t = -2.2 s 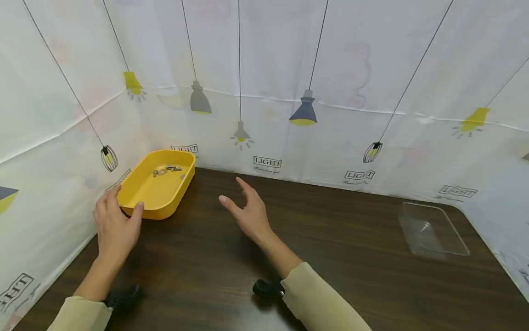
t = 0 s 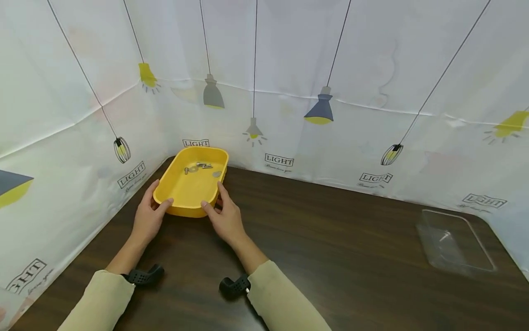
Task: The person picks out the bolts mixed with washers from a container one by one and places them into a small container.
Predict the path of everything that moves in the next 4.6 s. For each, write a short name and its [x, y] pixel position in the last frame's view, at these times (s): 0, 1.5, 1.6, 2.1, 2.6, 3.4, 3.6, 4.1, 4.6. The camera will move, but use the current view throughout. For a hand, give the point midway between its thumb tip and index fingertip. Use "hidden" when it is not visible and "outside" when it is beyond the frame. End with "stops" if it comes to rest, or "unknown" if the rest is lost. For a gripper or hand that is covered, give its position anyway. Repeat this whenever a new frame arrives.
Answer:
yellow plastic tray: [192, 181] [218, 186] [218, 186] [225, 187] [230, 188] [242, 190] [245, 191] [259, 194] [274, 195]
left hand: [173, 187] [200, 193] [201, 193] [207, 195] [213, 197] [223, 198] [227, 199] [241, 201] [255, 202]
right hand: [219, 190] [245, 198] [246, 198] [252, 201] [258, 202] [271, 204] [275, 206] [290, 209] [305, 211]

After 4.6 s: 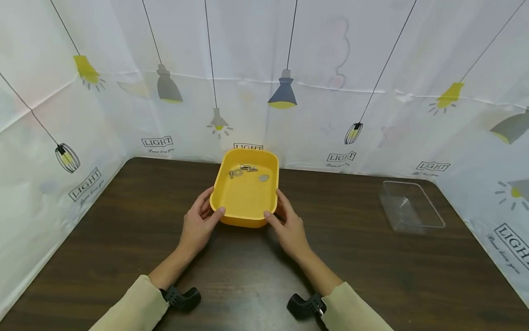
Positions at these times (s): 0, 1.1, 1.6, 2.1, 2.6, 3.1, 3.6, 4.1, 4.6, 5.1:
yellow plastic tray: [246, 188] [290, 190] [295, 191] stops
silver metal bolt: [253, 170] [253, 170] [253, 170] [253, 170] [253, 170] [253, 170] [253, 170] [253, 170] [253, 170] [266, 172]
left hand: [228, 197] [273, 201] [273, 190] [272, 184] stops
right hand: [277, 199] [323, 203] [329, 204] [329, 205] [329, 204] [329, 203] [327, 181] [302, 167] [297, 166] [296, 170]

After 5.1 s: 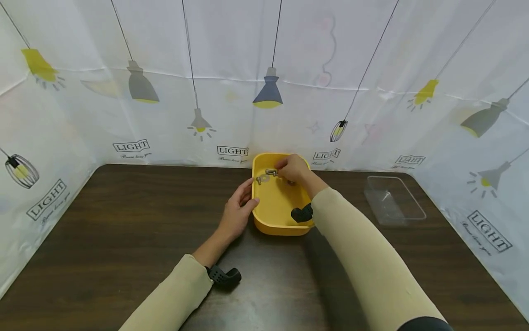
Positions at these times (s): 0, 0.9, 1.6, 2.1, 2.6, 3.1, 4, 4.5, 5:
silver metal bolt: [277, 174] [276, 176] [278, 175] [276, 176] [276, 166] [279, 163] [328, 161] [357, 155] [373, 153]
right hand: [283, 170] [282, 176] [285, 178] [283, 178] [282, 168] [285, 166] [332, 164] [360, 159] [375, 157]

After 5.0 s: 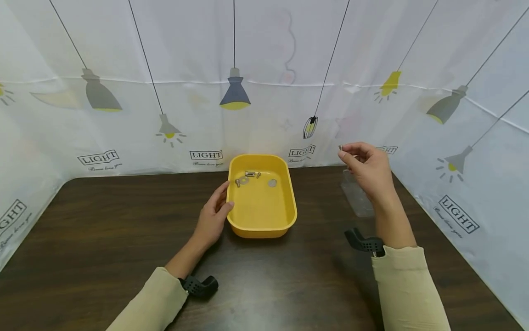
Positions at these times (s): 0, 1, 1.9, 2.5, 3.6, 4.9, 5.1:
silver metal bolt: [341, 148] [362, 165] [359, 174] [354, 180] [353, 186] [355, 189] hidden
right hand: [344, 152] [367, 167] [365, 177] [360, 183] stops

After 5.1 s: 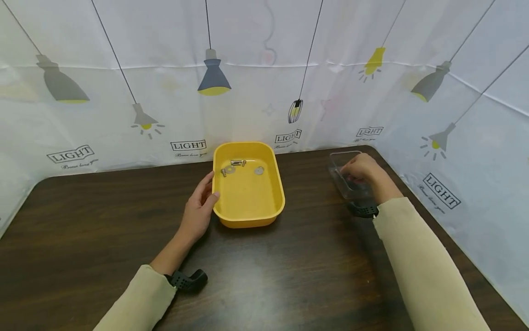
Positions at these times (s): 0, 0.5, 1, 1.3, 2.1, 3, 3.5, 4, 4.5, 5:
right hand: [347, 172] [343, 159] [309, 146] [289, 143] [247, 159] [244, 166] [244, 168] [248, 169] stops

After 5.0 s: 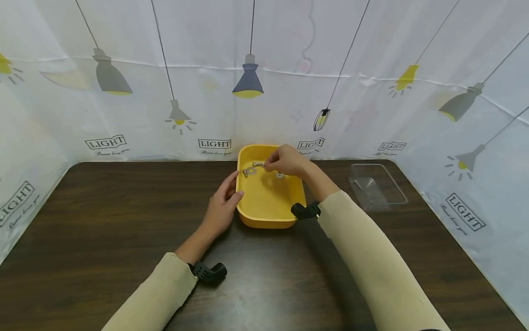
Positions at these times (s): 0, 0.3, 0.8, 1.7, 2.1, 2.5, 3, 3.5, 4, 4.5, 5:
silver metal bolt: [261, 165] [267, 165] [285, 171] [324, 162] [349, 156] [360, 156] [365, 163] [365, 170] [364, 173] [363, 179] [362, 182]
right hand: [272, 169] [276, 169] [293, 174] [330, 167] [353, 159] [363, 160] [369, 165] [370, 172] [370, 176] [368, 181] [367, 183]

